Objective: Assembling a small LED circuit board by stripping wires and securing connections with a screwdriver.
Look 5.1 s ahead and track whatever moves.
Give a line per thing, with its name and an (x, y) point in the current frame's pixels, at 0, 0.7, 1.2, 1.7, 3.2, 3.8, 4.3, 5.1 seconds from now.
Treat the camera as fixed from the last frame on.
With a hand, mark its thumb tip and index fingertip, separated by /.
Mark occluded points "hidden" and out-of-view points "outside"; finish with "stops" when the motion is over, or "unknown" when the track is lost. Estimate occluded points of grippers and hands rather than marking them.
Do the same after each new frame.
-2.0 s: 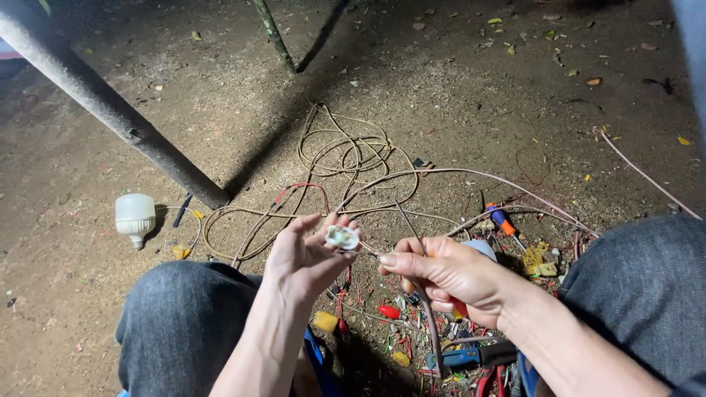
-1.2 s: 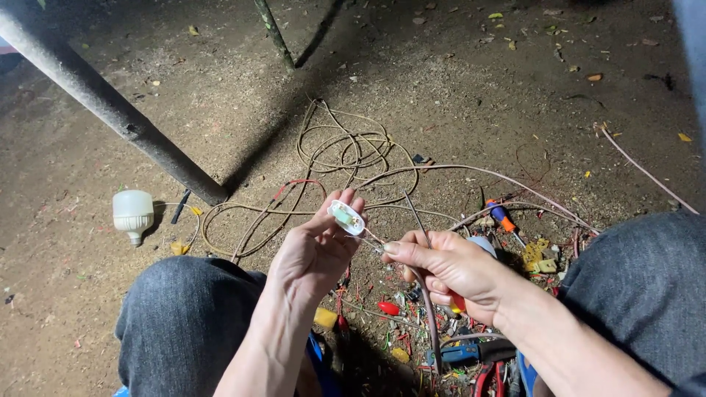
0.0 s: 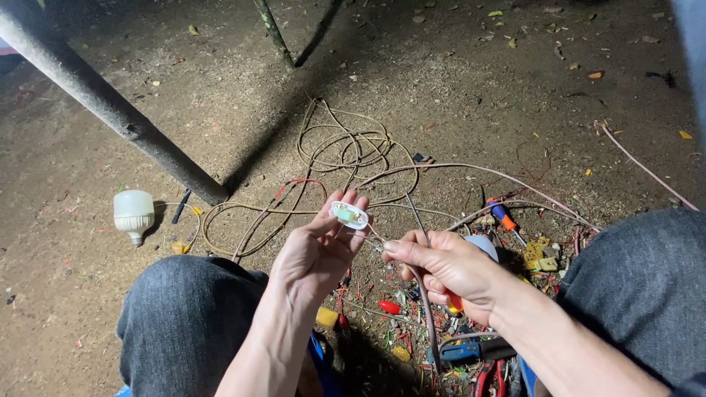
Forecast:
white oval switch housing with green insert: (349, 215) (354, 218) (356, 222) (355, 224) (367, 231) (369, 231) (371, 229) (369, 223)
yellow and red handled screwdriver: (429, 246) (430, 246) (434, 253) (429, 260) (429, 249) (437, 276) (430, 242) (431, 247)
left hand: (331, 218)/(334, 192) (340, 223)/(343, 192) (341, 226)/(351, 196) (339, 223)/(346, 199) (346, 228)/(357, 208) (347, 227)/(353, 208) (347, 223)/(354, 205) (371, 232)/(363, 205)
right hand: (391, 242)/(401, 256) (392, 245)/(400, 255) (392, 251)/(396, 259) (391, 257)/(391, 264) (394, 249)/(396, 259) stops

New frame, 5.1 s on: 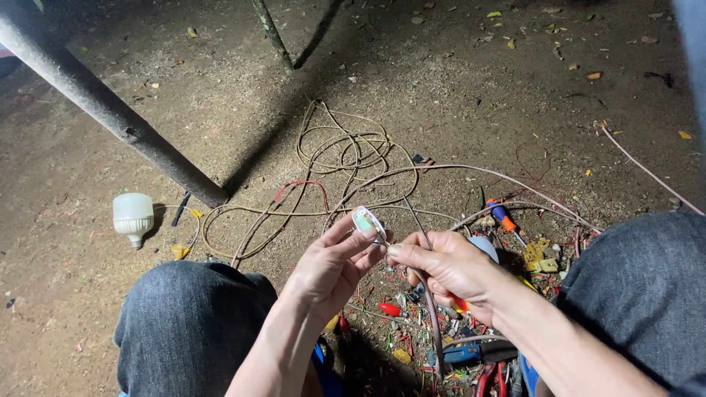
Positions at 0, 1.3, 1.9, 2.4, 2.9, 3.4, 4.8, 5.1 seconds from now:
pinkish electrical cable: (432, 312) (429, 310) (436, 309) (434, 309) (440, 315) (442, 331) (426, 312) (423, 311)
yellow and red handled screwdriver: (430, 247) (434, 251) (436, 250) (435, 251) (437, 249) (431, 252) (439, 253) (445, 286)
left hand: (370, 233)/(362, 206) (359, 223)/(364, 207) (357, 225)/(361, 208) (360, 222)/(359, 204) (367, 225)/(365, 204) (373, 234)/(373, 210) (368, 231)/(376, 220) (371, 233)/(376, 220)
right hand: (395, 249)/(402, 258) (388, 247)/(395, 239) (396, 243)/(395, 238) (399, 243)/(395, 240) (397, 252)/(401, 245) (400, 253)/(401, 249) (413, 251)/(406, 242) (426, 254)/(414, 249)

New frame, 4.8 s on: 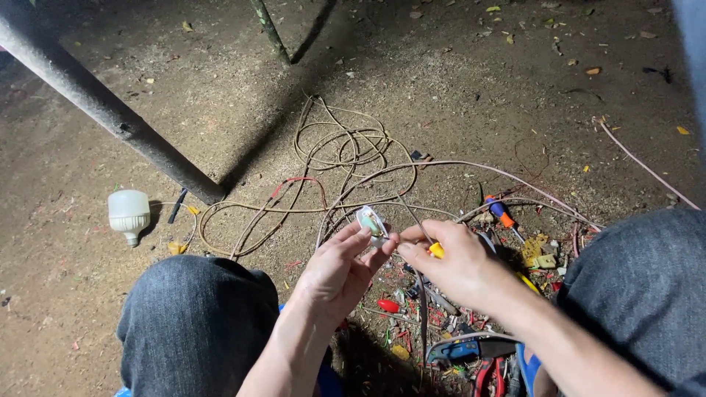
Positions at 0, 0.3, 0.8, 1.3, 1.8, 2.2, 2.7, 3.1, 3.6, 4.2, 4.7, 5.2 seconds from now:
pinkish electrical cable: (424, 309) (420, 308) (420, 310) (419, 310) (419, 310) (418, 309) (417, 331) (414, 309) stops
yellow and red handled screwdriver: (436, 249) (442, 283) (402, 240) (399, 240) (399, 242) (400, 242) (391, 241) (421, 265) (397, 236) (393, 237) hidden hidden
right hand: (410, 248)/(403, 239) (423, 251)/(411, 245) (413, 247)/(398, 228) (415, 249)/(396, 229) (415, 249)/(398, 229) (417, 249)/(397, 232) (402, 250)/(393, 229) (416, 243)/(399, 222) (413, 246)/(392, 228) (403, 239)/(384, 238) (399, 238)/(382, 245) (401, 246)/(382, 237)

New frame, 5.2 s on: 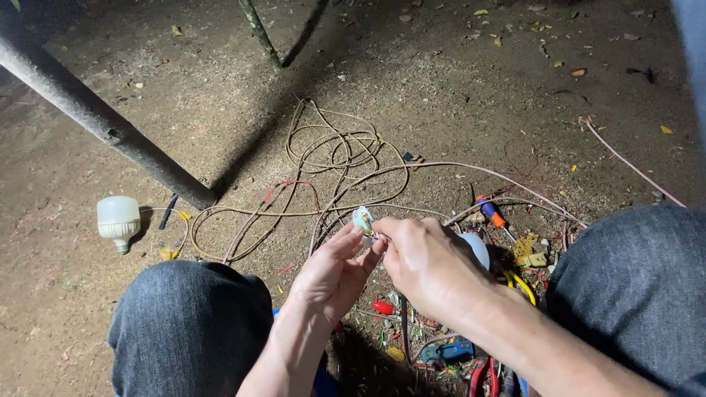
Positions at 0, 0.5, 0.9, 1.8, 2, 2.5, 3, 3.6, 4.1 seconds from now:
right hand: (394, 245)/(375, 237) (392, 248)/(372, 235) (385, 248)/(371, 223) (398, 244)/(376, 225) (396, 239)/(372, 226) (412, 240)/(389, 226) (400, 241)/(380, 229) (394, 237)/(375, 226) (388, 241)/(371, 233)

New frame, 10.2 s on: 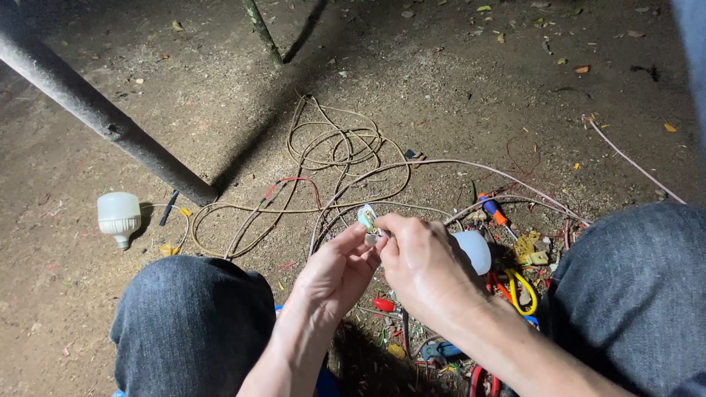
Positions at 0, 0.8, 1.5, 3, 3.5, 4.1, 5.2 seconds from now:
pinkish electrical cable: (405, 319) (405, 321) (406, 325) (404, 322) (399, 309) (412, 305) (419, 309)
yellow and red handled screwdriver: hidden hidden hidden hidden (410, 251) (425, 255) (428, 248)
left hand: (360, 225)/(374, 223) (361, 226)/(375, 224) (363, 229)/(379, 221) (363, 228)/(378, 226) (353, 227)/(367, 224) (360, 219)/(376, 213) (363, 229)/(358, 197)
right hand: (390, 244)/(376, 220) (392, 246)/(378, 224) (390, 248)/(380, 224) (396, 253)/(381, 230) (390, 245)/(393, 258) (393, 249)/(396, 258) (393, 237)/(401, 252)

